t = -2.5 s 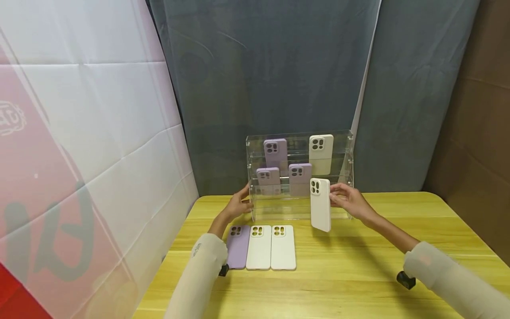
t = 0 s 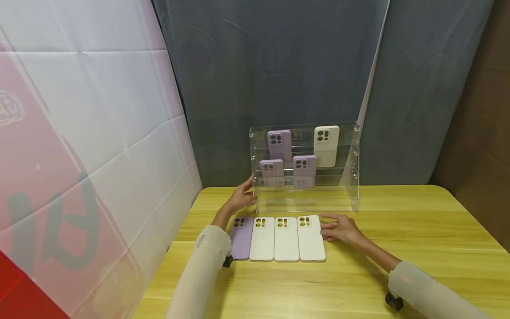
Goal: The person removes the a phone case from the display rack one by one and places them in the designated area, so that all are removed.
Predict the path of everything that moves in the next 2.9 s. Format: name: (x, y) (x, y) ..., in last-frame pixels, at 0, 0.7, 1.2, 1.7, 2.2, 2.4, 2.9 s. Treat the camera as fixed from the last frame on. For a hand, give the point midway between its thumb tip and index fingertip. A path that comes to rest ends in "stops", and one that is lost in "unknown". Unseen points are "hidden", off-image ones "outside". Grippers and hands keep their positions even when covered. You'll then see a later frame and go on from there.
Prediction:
right hand: (309, 223) (309, 221) (309, 204) (310, 186) (309, 174) (308, 169) (305, 164)

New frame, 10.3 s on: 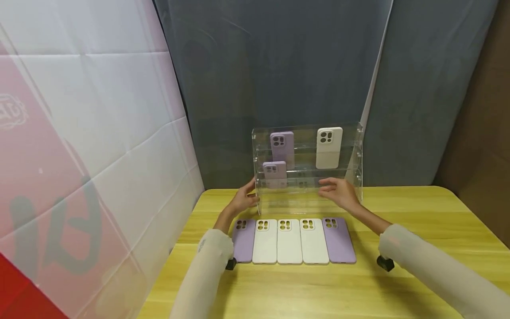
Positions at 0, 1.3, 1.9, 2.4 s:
purple phone case: (275, 175) (276, 175) (278, 172) (285, 168)
right hand: (307, 188) (272, 167) (274, 163) (282, 157)

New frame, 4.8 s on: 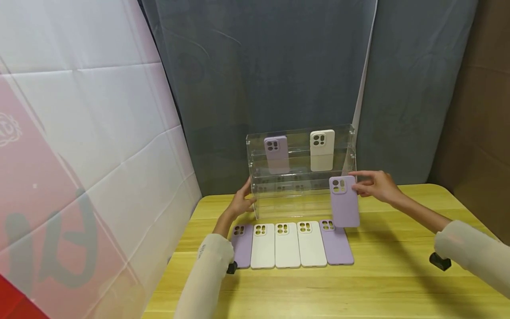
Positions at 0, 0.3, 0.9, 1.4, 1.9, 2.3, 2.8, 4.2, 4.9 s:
purple phone case: (344, 201) (351, 212) (361, 224) (362, 232) (362, 236) stops
right hand: (339, 181) (345, 190) (353, 201) (353, 211) (351, 216) (351, 216) (353, 218) (349, 173) (330, 147)

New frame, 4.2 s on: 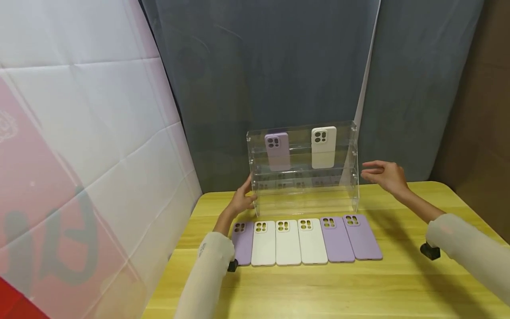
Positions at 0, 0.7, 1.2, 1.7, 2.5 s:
white phone case: (323, 147) (323, 147) (323, 147) (321, 147) (328, 136)
right hand: (351, 171) (332, 145) (322, 137) (320, 137) (328, 126)

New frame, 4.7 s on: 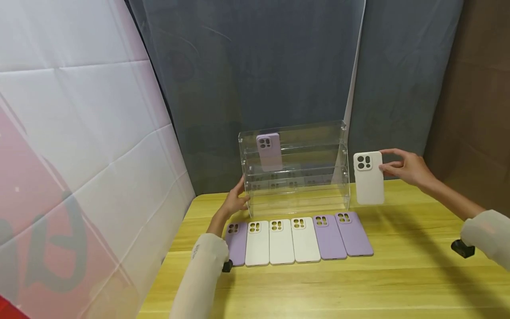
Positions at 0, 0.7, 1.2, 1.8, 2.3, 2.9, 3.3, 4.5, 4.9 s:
white phone case: (369, 178) (373, 199) (375, 209) (378, 221) (379, 229) stops
right hand: (367, 160) (369, 181) (369, 191) (369, 202) (369, 210) (370, 212) (371, 215) (353, 180) (331, 164)

